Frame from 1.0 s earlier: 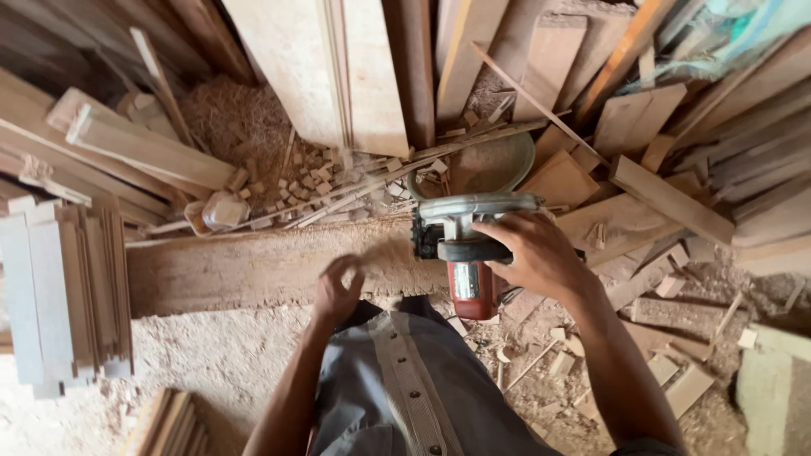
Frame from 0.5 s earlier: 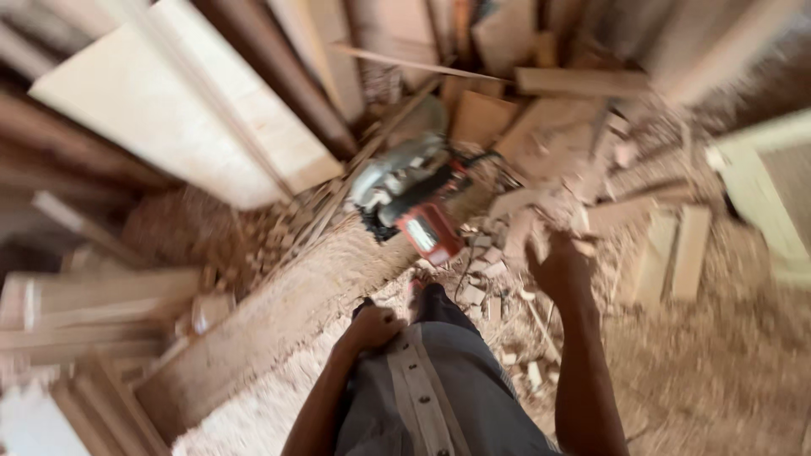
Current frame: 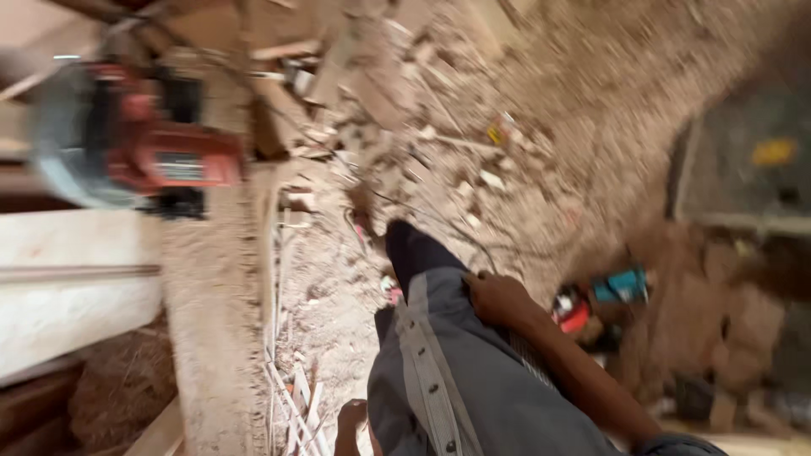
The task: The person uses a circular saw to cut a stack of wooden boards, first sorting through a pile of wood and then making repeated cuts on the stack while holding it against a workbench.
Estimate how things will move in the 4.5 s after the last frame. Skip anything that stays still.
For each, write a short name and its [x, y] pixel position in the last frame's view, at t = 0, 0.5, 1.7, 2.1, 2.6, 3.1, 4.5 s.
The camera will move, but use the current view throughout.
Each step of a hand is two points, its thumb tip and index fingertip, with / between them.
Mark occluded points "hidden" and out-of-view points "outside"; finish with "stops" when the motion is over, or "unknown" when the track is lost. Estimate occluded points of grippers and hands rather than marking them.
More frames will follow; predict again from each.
left hand: [379, 384]/[377, 390] [421, 344]/[415, 330] [461, 202]/[449, 204] [476, 134]/[463, 148] [438, 91]/[430, 102] [443, 45]/[435, 61] outside
right hand: [473, 293]/[470, 282] [536, 304]/[526, 284] [597, 239]/[590, 244] [572, 148]/[571, 152] [553, 4]/[547, 4] outside outside

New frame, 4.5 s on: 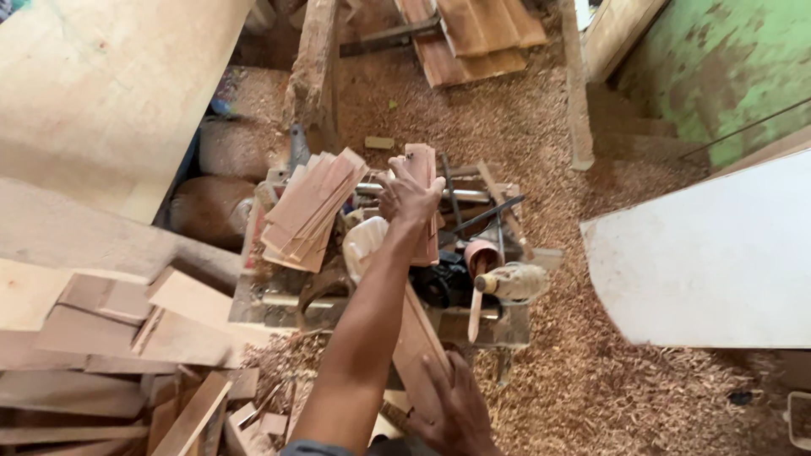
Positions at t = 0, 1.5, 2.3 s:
long wooden boards: [416, 339] [414, 322] [410, 315]
stack of short wooden boards: [312, 206] [339, 198] [328, 217]
left hand: [442, 182]/[392, 159] [351, 182]/[327, 174] [331, 205]/[313, 188]

